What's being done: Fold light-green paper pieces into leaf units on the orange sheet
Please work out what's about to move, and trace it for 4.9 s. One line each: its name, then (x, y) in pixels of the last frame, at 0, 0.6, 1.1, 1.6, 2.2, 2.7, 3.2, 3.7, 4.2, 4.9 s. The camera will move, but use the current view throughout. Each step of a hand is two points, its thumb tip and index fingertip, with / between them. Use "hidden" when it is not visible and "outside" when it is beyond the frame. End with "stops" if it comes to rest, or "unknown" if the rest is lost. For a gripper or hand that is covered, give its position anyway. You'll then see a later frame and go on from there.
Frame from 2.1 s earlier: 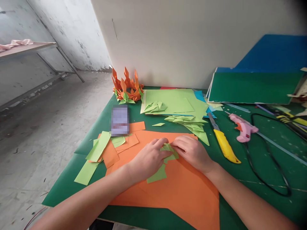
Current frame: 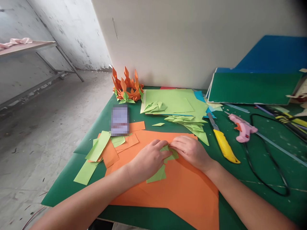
left hand: (164, 157)/(172, 156) (160, 152)/(169, 153) (156, 146)/(167, 148) (158, 151)/(168, 154) (159, 151)/(168, 155) (159, 151)/(167, 155) (158, 152)/(165, 158) (158, 151)/(166, 158) (159, 152)/(165, 159) (159, 155)/(165, 159)
right hand: (173, 146)/(169, 148) (172, 154)/(171, 149) (177, 146)/(168, 147) (177, 146)/(172, 149) (175, 154)/(171, 153) (174, 149)/(172, 152) (171, 147)/(174, 151) stops

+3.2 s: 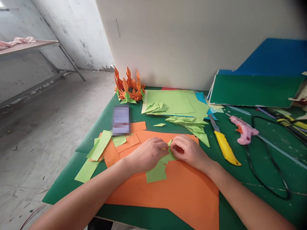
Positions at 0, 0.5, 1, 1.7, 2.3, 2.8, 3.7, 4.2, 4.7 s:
left hand: (159, 152)/(166, 158) (159, 152)/(167, 159) (160, 152)/(166, 159) (159, 155)/(166, 160) (160, 153)/(169, 157) (169, 152)/(167, 157) (166, 151)/(165, 154) (165, 152)/(164, 154) (166, 151)/(165, 151)

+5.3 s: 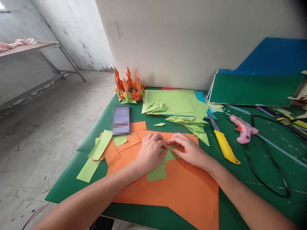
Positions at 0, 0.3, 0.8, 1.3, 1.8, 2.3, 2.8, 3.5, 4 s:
left hand: (164, 149)/(167, 150) (165, 150)/(170, 152) (164, 151)/(169, 155) (166, 159)/(166, 160) (167, 153)/(166, 156) (170, 151)/(169, 155) (166, 154)/(167, 158) (170, 154)/(170, 154) (171, 153)/(171, 158)

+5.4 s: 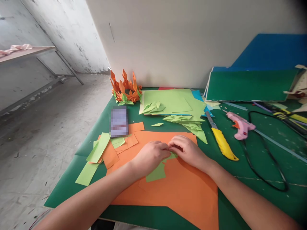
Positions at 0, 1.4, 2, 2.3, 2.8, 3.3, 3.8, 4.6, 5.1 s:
left hand: (166, 153)/(167, 158) (166, 161)/(173, 162) (166, 159)/(172, 162) (165, 159)/(173, 161) (165, 162)/(174, 159) (164, 159)/(170, 158) (165, 156)/(170, 158) (165, 152)/(165, 156) (169, 149)/(166, 151)
right hand: (171, 146)/(170, 150) (172, 151)/(170, 153) (173, 151)/(170, 155) (173, 150)/(170, 154) (172, 151)/(169, 154) (176, 151)/(174, 155) (171, 151)/(170, 154) (170, 153)/(172, 155) (172, 147)/(173, 149)

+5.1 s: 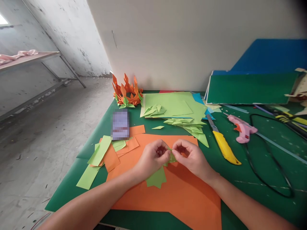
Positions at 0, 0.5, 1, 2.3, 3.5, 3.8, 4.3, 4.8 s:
right hand: (173, 151)/(174, 153) (174, 152)/(175, 157) (175, 156)/(167, 153) (172, 152)/(177, 158) (172, 149)/(173, 153) (172, 149)/(170, 153) (172, 149)/(172, 153) (171, 152)/(173, 159)

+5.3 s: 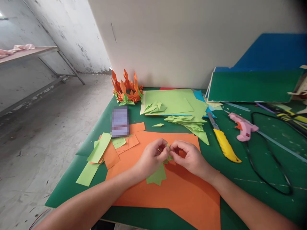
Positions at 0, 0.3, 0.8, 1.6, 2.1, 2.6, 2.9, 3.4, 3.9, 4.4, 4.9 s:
left hand: (169, 148)/(166, 152) (170, 154)/(167, 157) (170, 155)/(167, 157) (168, 155)/(167, 158) (170, 151)/(167, 155) (171, 152)/(168, 154) (172, 150)/(167, 154) (175, 150)/(169, 152) (174, 149)/(168, 153) (171, 150)/(168, 150) (172, 147)/(166, 145)
right hand: (170, 152)/(173, 156) (171, 148)/(171, 152) (171, 149)/(171, 153) (171, 148)/(171, 152) (171, 146)/(170, 150) (172, 145)/(172, 151) (173, 145)/(172, 151) (172, 147)/(173, 149) (175, 143)/(173, 149) (173, 146)/(174, 148) (171, 148)/(174, 152)

